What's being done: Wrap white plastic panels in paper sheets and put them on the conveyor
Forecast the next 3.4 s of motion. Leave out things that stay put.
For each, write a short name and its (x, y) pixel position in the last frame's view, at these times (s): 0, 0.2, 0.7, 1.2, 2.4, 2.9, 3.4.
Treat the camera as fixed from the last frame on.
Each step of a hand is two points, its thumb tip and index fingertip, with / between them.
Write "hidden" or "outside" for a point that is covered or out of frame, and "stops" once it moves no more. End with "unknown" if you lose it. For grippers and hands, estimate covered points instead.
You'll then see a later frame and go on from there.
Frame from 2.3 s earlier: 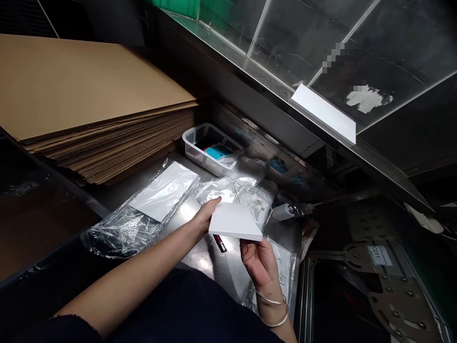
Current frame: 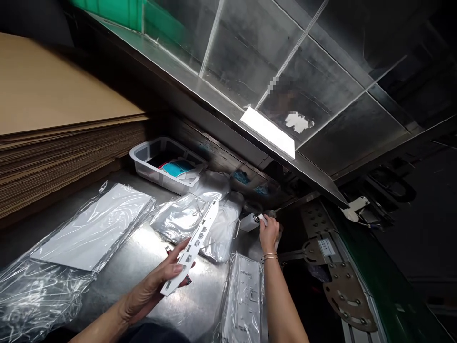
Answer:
white plastic panel with cutouts: (193, 244) (192, 249) (203, 249) (196, 246) (122, 264) (147, 239) (152, 244)
small white wipe: (262, 219) (257, 218) (258, 219) (196, 248) hidden hidden hidden
clear plastic bag: (184, 218) (184, 218) (184, 218) (184, 218) (178, 224) (184, 231) (181, 228)
left hand: (178, 262)/(187, 242) (179, 266)/(189, 242) (186, 270)/(192, 239) (182, 266)/(182, 234) (101, 284)/(115, 258) (117, 266)/(141, 230) (132, 258)/(147, 235)
right hand: (263, 217)/(263, 214) (260, 221)/(258, 218) (260, 219)/(258, 217) (212, 245)/(202, 236) (172, 226)/(179, 227) (197, 207)/(197, 211) (207, 202)/(205, 205)

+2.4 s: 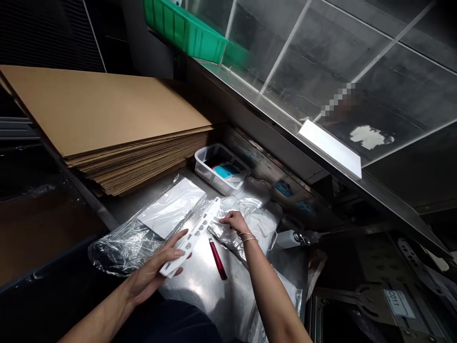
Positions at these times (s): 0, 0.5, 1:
white plastic panel with cutouts: (192, 238) (212, 224) (212, 229)
clear plastic bag: (227, 219) (234, 226) (232, 222)
left hand: (183, 248)/(186, 233) (197, 238)/(206, 216) (202, 236)/(207, 222)
right hand: (220, 220)/(225, 222) (244, 208)/(244, 212) (255, 206)/(251, 208)

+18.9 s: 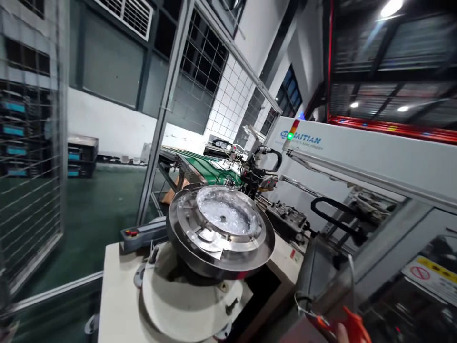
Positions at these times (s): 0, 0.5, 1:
red air blow gun with coiled hose: hidden (312, 302) (305, 261)

